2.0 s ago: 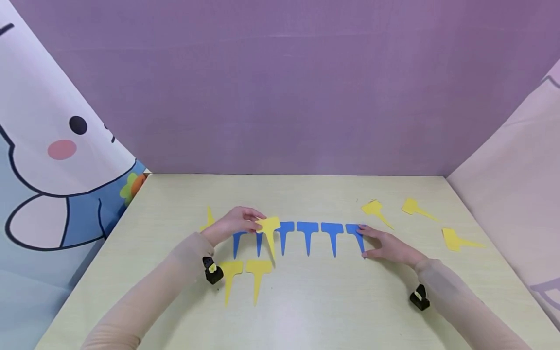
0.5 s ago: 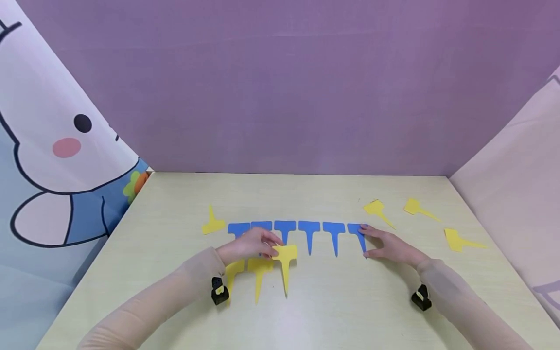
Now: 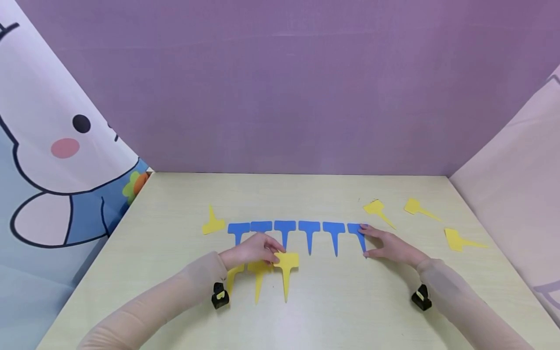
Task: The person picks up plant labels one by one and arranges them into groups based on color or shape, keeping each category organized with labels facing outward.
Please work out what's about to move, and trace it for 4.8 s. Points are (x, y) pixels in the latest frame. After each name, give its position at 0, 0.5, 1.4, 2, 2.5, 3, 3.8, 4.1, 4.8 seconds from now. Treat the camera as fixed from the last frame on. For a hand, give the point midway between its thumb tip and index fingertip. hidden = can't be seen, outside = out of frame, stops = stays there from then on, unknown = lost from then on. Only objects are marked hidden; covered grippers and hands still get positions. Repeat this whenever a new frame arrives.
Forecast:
left hand: (281, 258) (282, 260) (282, 262) (278, 255) (269, 246) (253, 235) (231, 223) (224, 222) (213, 222)

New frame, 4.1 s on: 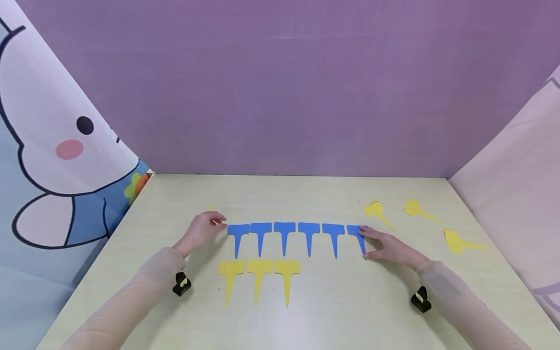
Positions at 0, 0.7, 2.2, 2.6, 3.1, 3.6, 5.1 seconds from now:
left hand: (224, 223) (213, 224) (207, 230) (206, 231) (206, 230) (205, 228) (205, 217)

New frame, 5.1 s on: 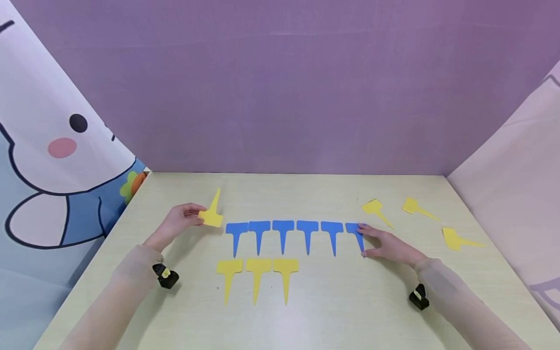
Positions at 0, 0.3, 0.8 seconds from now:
yellow T-shaped plant label: (212, 216) (218, 215) (229, 216)
left hand: (202, 215) (209, 214) (219, 207)

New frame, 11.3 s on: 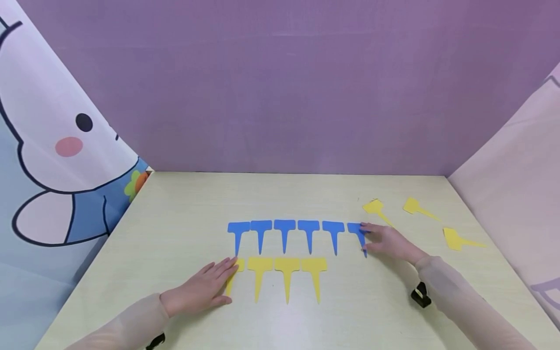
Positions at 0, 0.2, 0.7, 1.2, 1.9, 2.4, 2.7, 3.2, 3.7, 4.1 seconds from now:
right hand: (360, 237) (362, 233) (372, 218) (375, 207) (374, 202) stops

